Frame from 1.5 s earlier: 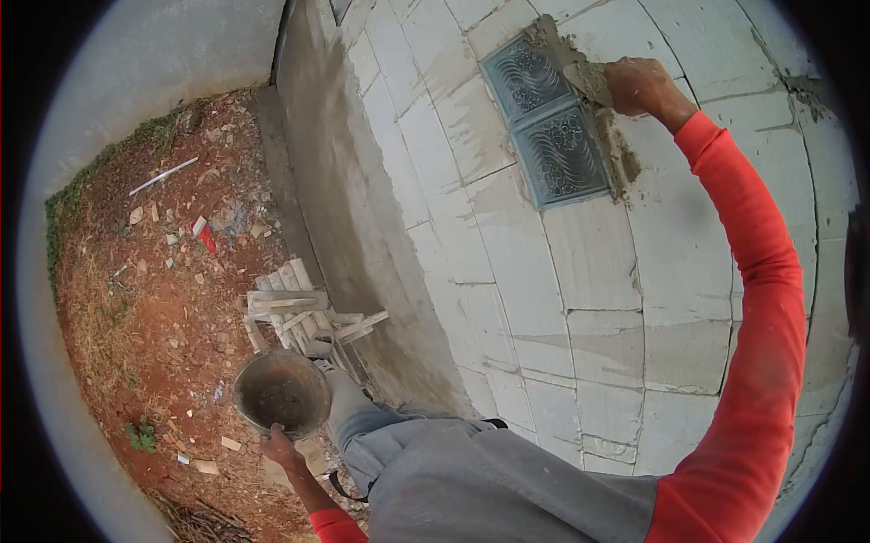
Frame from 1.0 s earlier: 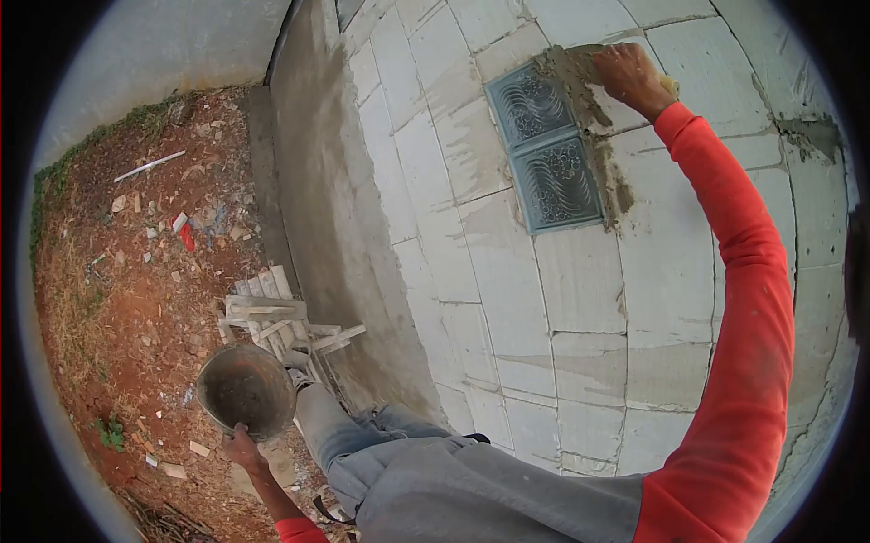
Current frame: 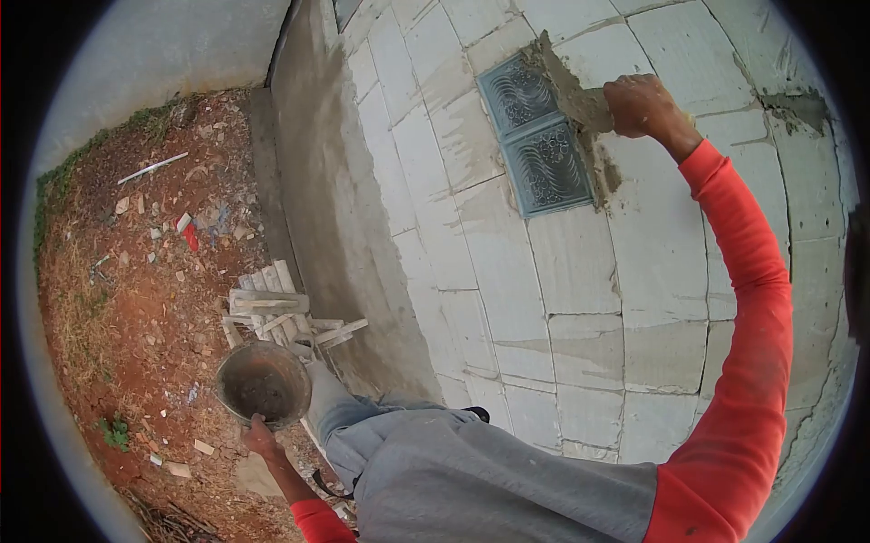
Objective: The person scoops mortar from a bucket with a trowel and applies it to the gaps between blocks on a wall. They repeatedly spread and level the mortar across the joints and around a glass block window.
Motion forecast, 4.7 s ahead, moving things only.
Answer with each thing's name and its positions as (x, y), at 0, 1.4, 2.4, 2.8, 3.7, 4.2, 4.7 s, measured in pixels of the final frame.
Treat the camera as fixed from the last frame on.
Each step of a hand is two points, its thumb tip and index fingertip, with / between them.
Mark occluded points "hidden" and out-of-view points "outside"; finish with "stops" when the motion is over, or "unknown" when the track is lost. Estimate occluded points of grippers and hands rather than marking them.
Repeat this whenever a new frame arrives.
round mortar bucket: (262, 384) (259, 363) (269, 357) (275, 353) (260, 346) (252, 370) (237, 388)
wooden-handled trowel: (595, 109) (572, 41) (619, 135) (612, 153) (585, 182) (594, 176) (536, 98)
left hand: (259, 417)/(258, 414) (248, 395)/(246, 389) (254, 386)/(249, 381) (261, 382)/(257, 375) (241, 377)/(237, 372) (240, 403)/(235, 397) (227, 423)/(222, 421)
right hand: (626, 111)/(623, 106) (589, 44)/(590, 41) (640, 139)/(637, 133) (621, 146)/(625, 146) (583, 184)/(593, 206) (582, 186)/(576, 211) (530, 102)/(523, 121)

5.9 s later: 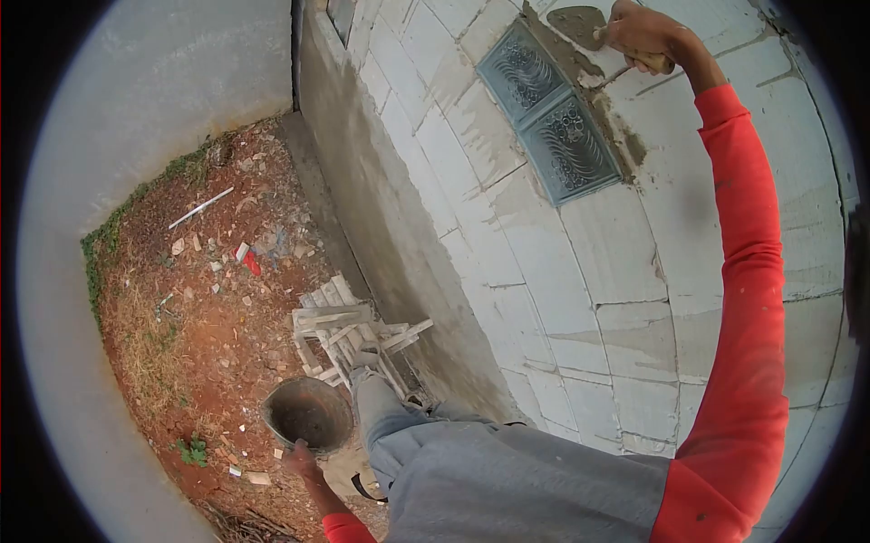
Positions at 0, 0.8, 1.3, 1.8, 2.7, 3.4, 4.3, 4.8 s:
round mortar bucket: (307, 415) (310, 382) (317, 380) (321, 382) (332, 376) (326, 389) (330, 361) (331, 373)
wooden-handled trowel: (598, 31) (599, 24) (613, 72) (609, 59) (598, 59) (601, 57) (646, 117) (669, 172)
left hand: (302, 445)/(295, 443) (305, 413)/(301, 407) (306, 406)/(302, 406) (309, 409)/(306, 408) (314, 400)/(311, 397) (311, 413)/(309, 413) (315, 385)/(305, 386) (316, 395)/(313, 396)
right hand: (617, 50)/(629, 49) (619, 32)/(646, 43) (631, 79)/(658, 93) (637, 64)/(661, 78) (611, 53)/(635, 64) (573, 51)/(574, 49) (669, 137)/(659, 135) (687, 169)/(692, 159)

